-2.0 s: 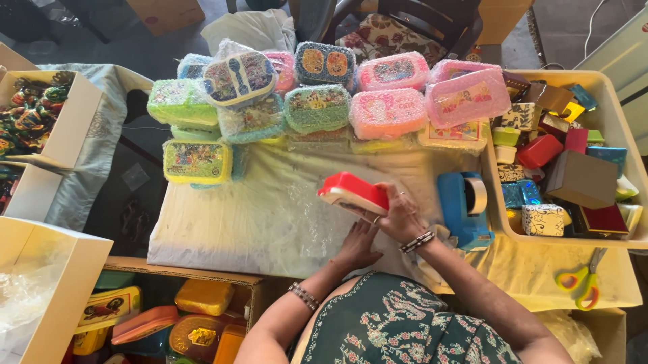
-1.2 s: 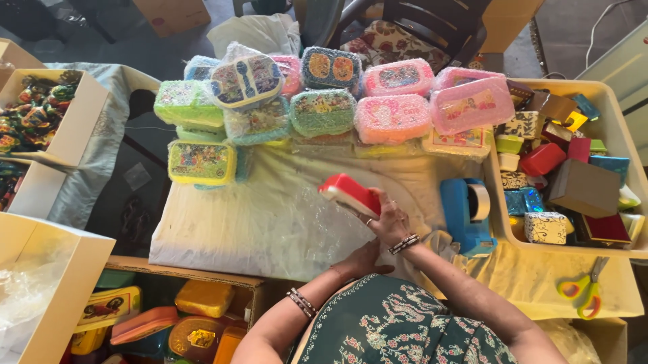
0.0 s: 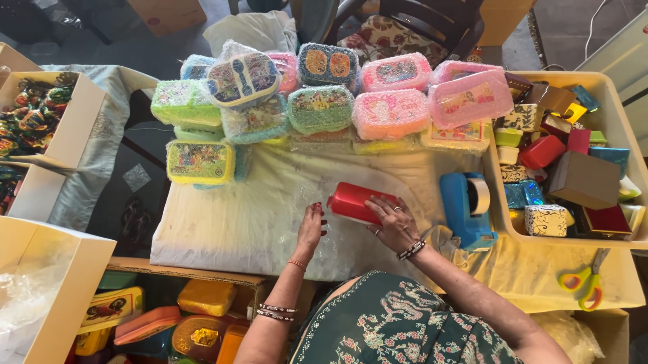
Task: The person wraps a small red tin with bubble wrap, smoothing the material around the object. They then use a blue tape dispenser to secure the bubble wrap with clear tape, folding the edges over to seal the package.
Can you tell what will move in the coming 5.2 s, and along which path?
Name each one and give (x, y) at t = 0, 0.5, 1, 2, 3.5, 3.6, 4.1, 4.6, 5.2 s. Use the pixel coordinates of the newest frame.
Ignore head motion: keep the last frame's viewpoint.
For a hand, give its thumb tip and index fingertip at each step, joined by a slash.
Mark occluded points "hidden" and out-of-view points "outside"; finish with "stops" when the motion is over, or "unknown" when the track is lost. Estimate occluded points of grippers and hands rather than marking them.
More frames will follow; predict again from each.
small red tin: (360, 203) (353, 218) (356, 218) (357, 216) (358, 207) stops
clear bubble wrap sheet: (349, 220) (352, 217) (358, 217) (354, 216) (363, 213) (363, 213) (360, 211) stops
left hand: (318, 204)/(321, 206) (345, 234)/(333, 205) (350, 241)/(352, 208) (351, 243)/(353, 208) (366, 225)/(349, 202) (365, 226)/(349, 202) (364, 227)/(349, 203) (363, 227)/(349, 202) (370, 232)/(350, 200)
right hand: (368, 229)/(368, 201) (366, 246)/(356, 226) (411, 220)/(426, 204) (392, 234)/(394, 238) (407, 212)/(405, 209) (407, 214)/(406, 209) (405, 217)/(404, 214) (393, 218)/(411, 203) (406, 200)/(403, 205)

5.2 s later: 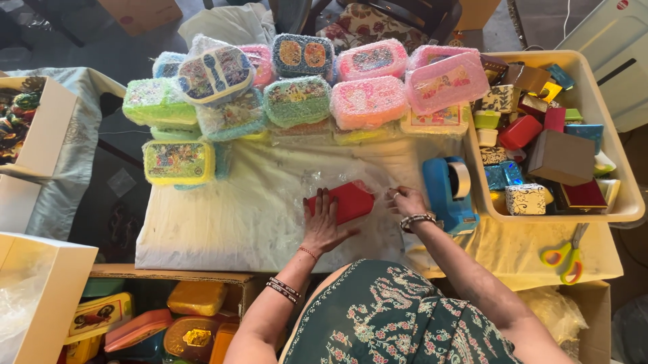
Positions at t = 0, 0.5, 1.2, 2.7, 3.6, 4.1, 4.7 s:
clear bubble wrap sheet: (343, 203) (333, 203) (326, 203) (336, 204) (337, 202) (336, 203) (330, 204)
left hand: (355, 225)/(334, 194) (345, 222)/(334, 196) (299, 185)/(283, 169) (344, 222)/(329, 193) (343, 223)/(329, 194) (335, 234)/(319, 194) (303, 220)/(304, 228)
right hand: (390, 190)/(388, 195) (364, 201)/(362, 195) (354, 221)/(345, 206) (353, 181)/(359, 165) (348, 200)/(345, 195) (344, 221)/(340, 205) (346, 222)/(337, 205)

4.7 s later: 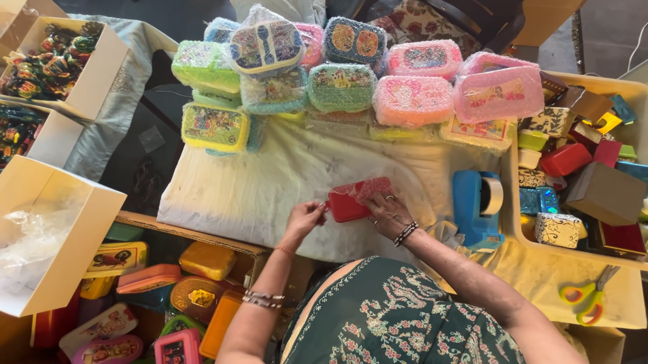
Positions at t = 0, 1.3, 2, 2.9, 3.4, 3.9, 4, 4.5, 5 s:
clear bubble wrap sheet: (356, 198) (369, 199) (365, 198) (366, 196) (368, 197) (373, 197) (372, 197) stops
left hand: (326, 208)/(326, 216) (356, 213)/(356, 190) (358, 200)/(356, 190) (362, 219)/(356, 188) (361, 219)/(365, 193) stops
right hand: (370, 219)/(364, 200) (417, 175)/(420, 170) (378, 211)/(373, 194) (382, 197)/(378, 193) (374, 221)/(372, 199) (418, 225)/(417, 217) (424, 221)/(425, 216) (421, 208)/(425, 209) (398, 189)/(398, 192)

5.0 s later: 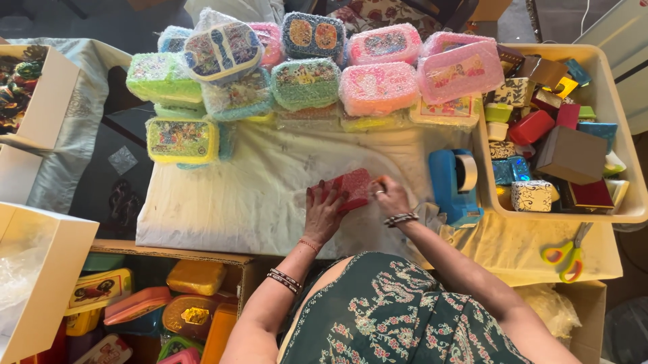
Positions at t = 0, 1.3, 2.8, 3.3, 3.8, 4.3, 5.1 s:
strip of clear tape: hidden hidden (486, 198) (481, 222) stops
right hand: (377, 181)/(377, 183) (437, 198)/(430, 201) (493, 210)/(491, 213) (482, 220)/(480, 227) stops

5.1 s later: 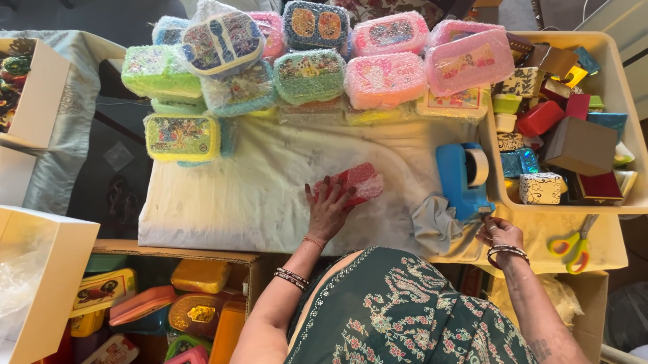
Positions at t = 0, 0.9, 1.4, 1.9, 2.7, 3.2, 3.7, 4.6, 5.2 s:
small red tin: (351, 186) (352, 180) (354, 181) (353, 179) (354, 180) (355, 180) (355, 180) (373, 191) (373, 193)
strip of clear tape: (486, 217) (494, 235) (400, 193) (367, 186) (370, 189) hidden hidden hidden hidden
left hand: (353, 208)/(353, 189) (359, 202)/(354, 182) (356, 205)/(353, 181) (357, 205)/(355, 180) (356, 204)/(356, 181) (356, 205)/(356, 180) (356, 206)/(347, 172) (321, 198)/(295, 173) (342, 185)/(338, 181)
right hand: (488, 216)/(485, 220) (492, 235)/(491, 235) (402, 197)/(401, 200) (365, 186)/(372, 181) (365, 191)/(374, 189) (371, 201)/(372, 193) (404, 213)/(400, 210) (387, 205)/(377, 189) (387, 208)/(376, 191)

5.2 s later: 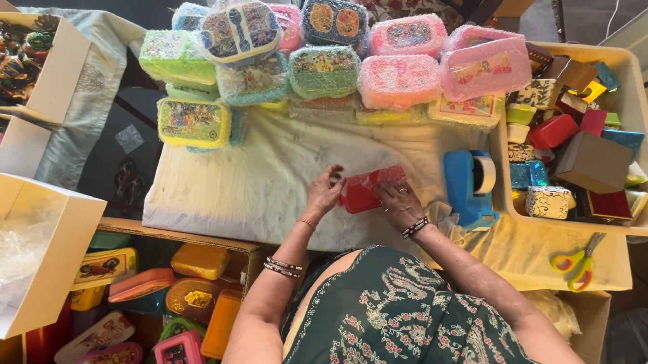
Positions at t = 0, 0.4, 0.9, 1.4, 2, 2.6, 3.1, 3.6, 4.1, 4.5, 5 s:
left hand: (342, 179)/(340, 174) (365, 236)/(363, 215) (377, 232)/(375, 215) (362, 204)/(360, 204) (372, 205)/(373, 177) (373, 199)/(382, 180) (374, 201)/(379, 186) (359, 200)/(365, 189) (320, 196)/(309, 200) (325, 193)/(326, 176) (343, 176)/(339, 175)
right hand: (386, 205)/(377, 187) (386, 202)/(377, 187) (383, 198)/(377, 187) (375, 204)/(373, 182) (384, 198)/(377, 185) (394, 186)/(390, 164) (395, 211)/(392, 198) (381, 210)/(378, 178) (382, 202)/(379, 180) stops

